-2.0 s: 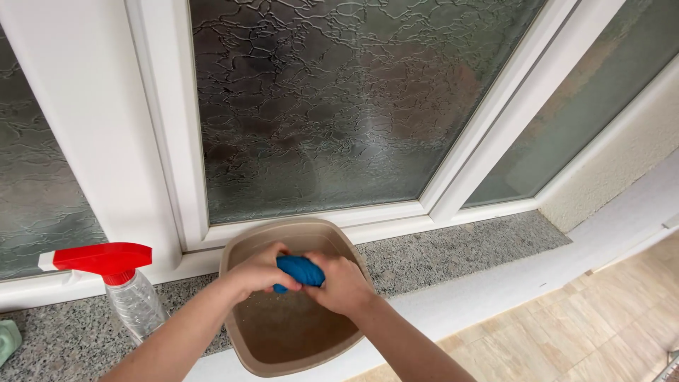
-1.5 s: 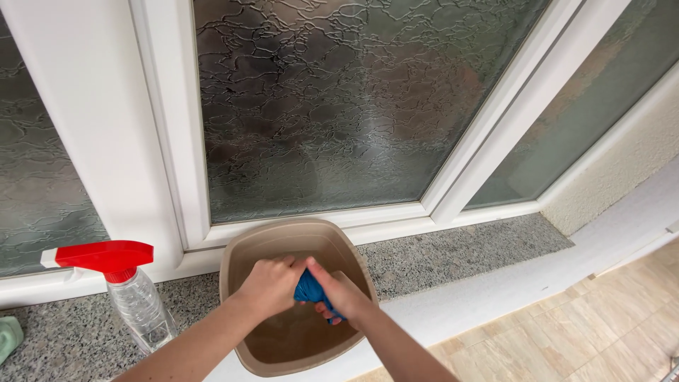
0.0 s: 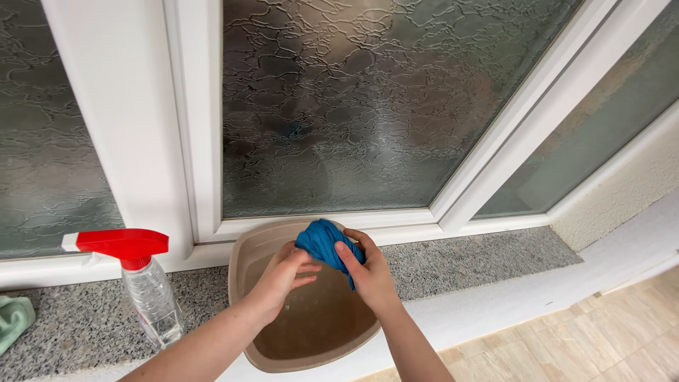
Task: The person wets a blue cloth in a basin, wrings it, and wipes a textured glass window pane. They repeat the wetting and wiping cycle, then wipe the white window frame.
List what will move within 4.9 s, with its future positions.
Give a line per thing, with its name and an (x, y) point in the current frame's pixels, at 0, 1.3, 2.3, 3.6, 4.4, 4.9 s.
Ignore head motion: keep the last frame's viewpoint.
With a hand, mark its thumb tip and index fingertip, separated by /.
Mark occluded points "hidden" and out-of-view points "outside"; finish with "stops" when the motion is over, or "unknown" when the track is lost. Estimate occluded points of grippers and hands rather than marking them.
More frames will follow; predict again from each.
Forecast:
blue cloth: (327, 244) outside outside outside outside outside
left hand: (312, 255)/(314, 248) outside unknown
right hand: (340, 245)/(341, 233) (140, 158)/(125, 153) outside outside outside outside

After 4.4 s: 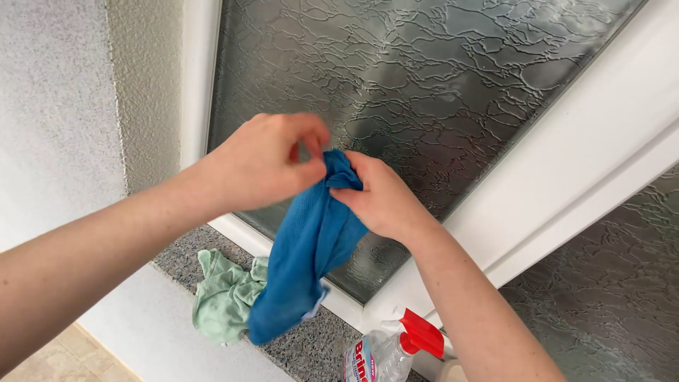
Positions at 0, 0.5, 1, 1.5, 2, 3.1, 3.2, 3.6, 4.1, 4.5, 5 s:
blue cloth: (307, 242) (315, 224) (371, 149) (441, 42) outside outside outside outside outside outside outside
left hand: (323, 163)/(332, 143) (387, 124)/(394, 115) (364, 37)/(354, 37) outside outside outside outside outside outside outside outside
right hand: (330, 190)/(328, 170) (333, 217)/(334, 180) (413, 166)/(411, 160) (517, 55)/(545, 41) outside outside outside outside outside outside outside

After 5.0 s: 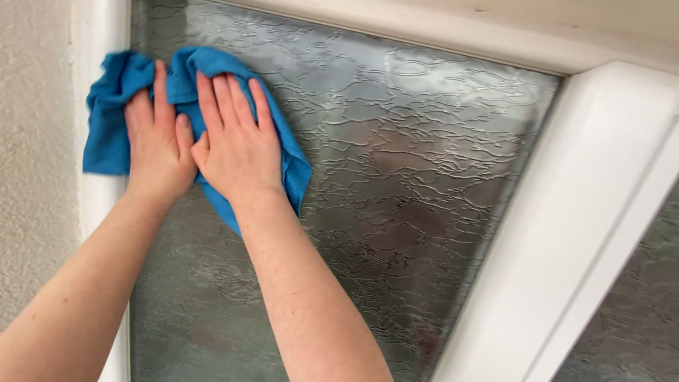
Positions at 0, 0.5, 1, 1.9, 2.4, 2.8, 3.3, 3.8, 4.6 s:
blue cloth: (191, 117) (270, 154) (365, 184) (433, 235) (400, 249) (360, 239) (297, 217) (243, 207) (193, 218)
left hand: (182, 116)/(157, 65) (270, 154)/(231, 115) (370, 181)/(337, 133) (446, 236)/(464, 194) (410, 258)/(434, 227) (367, 246)/(390, 208) (303, 224)/(321, 182) (246, 209)/(251, 164) (191, 220)/(177, 182)
right hand: (190, 118)/(198, 69) (281, 162)/(279, 110) (381, 191)/(392, 142) (450, 271)/(485, 240) (405, 282)/(442, 256) (367, 268)/(399, 239) (308, 247)/(334, 215) (257, 233)/(277, 198) (194, 225)/(205, 193)

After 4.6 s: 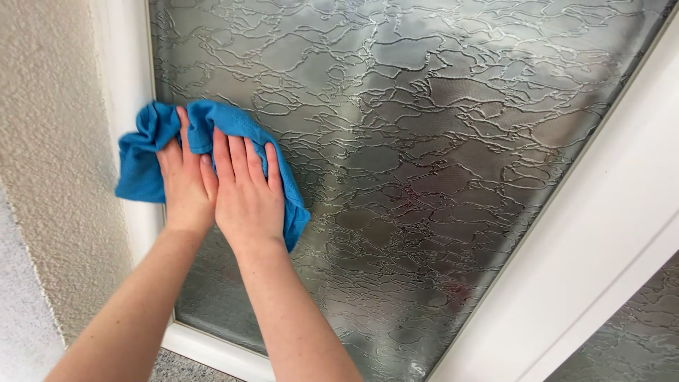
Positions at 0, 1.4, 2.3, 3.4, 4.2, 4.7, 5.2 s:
blue cloth: (207, 154) (389, 264) (374, 292) (242, 255) (219, 264) (237, 280) (309, 303)
left hand: (205, 156)/(185, 113) (406, 280)/(409, 239) (380, 318)/(402, 293) (245, 272)/(247, 258) (222, 270)/(200, 239) (246, 286)/(218, 257) (321, 314)/(301, 279)
right hand: (208, 162)/(217, 126) (412, 278)/(436, 254) (382, 317)/(412, 302) (249, 274)/(264, 251) (226, 294)/(233, 265) (262, 315)/(257, 284) (329, 341)/(336, 310)

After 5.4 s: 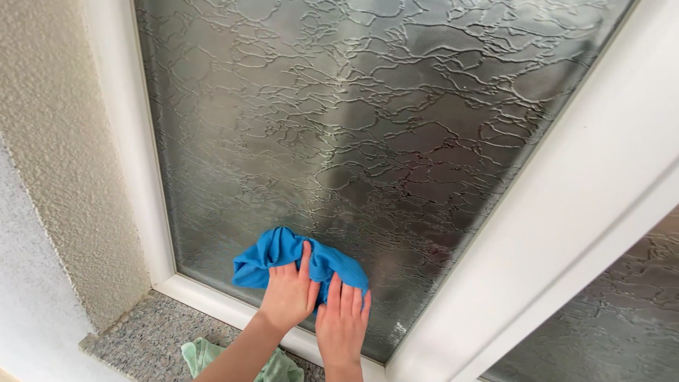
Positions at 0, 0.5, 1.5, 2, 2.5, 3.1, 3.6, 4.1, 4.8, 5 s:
blue cloth: (302, 263) (358, 284) (311, 283) (257, 262) (221, 248) (202, 249) (238, 297) (333, 361) (310, 355) (279, 339)
left hand: (319, 278)/(307, 243) (370, 298)/(382, 268) (317, 300)/(342, 283) (268, 276)/(275, 251) (228, 258)/(221, 228) (210, 253)/(186, 229) (244, 298)/(224, 282) (336, 364)/(344, 355) (303, 349)/(321, 341) (281, 332)/(291, 322)
right hand: (326, 302)/(338, 275) (368, 320)/(396, 305) (314, 319)/(328, 310) (266, 296)/(273, 277) (227, 278)/(226, 253) (218, 275)/(206, 255) (253, 314)/(247, 297) (354, 376)/(359, 369) (326, 372)/(326, 358) (297, 348)/(295, 345)

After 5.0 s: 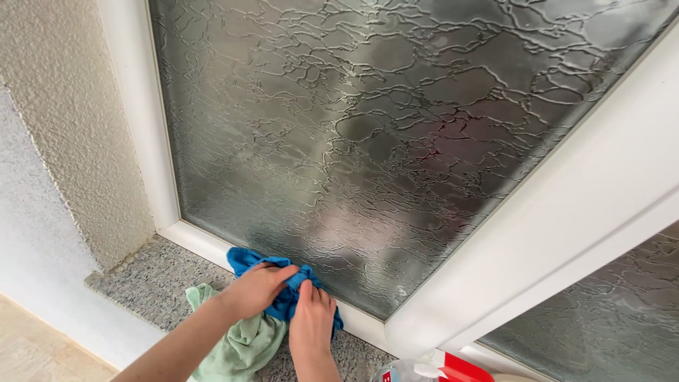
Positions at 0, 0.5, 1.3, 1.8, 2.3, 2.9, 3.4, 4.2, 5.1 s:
blue cloth: (286, 289) (229, 256) (189, 234) (215, 247) (249, 260) (314, 201) outside (594, 141) outside
left hand: (289, 282)/(299, 274) (227, 249)/(238, 237) (170, 234)/(169, 222) (190, 247)/(187, 245) (235, 261)/(232, 244) (282, 188)/(250, 169) unknown
right hand: (304, 298)/(302, 295) (244, 261)/(243, 255) (179, 246)/(179, 243) (207, 248)/(206, 252) (259, 260)/(252, 254) (336, 287)/(326, 269) outside (609, 149)/(660, 94) outside

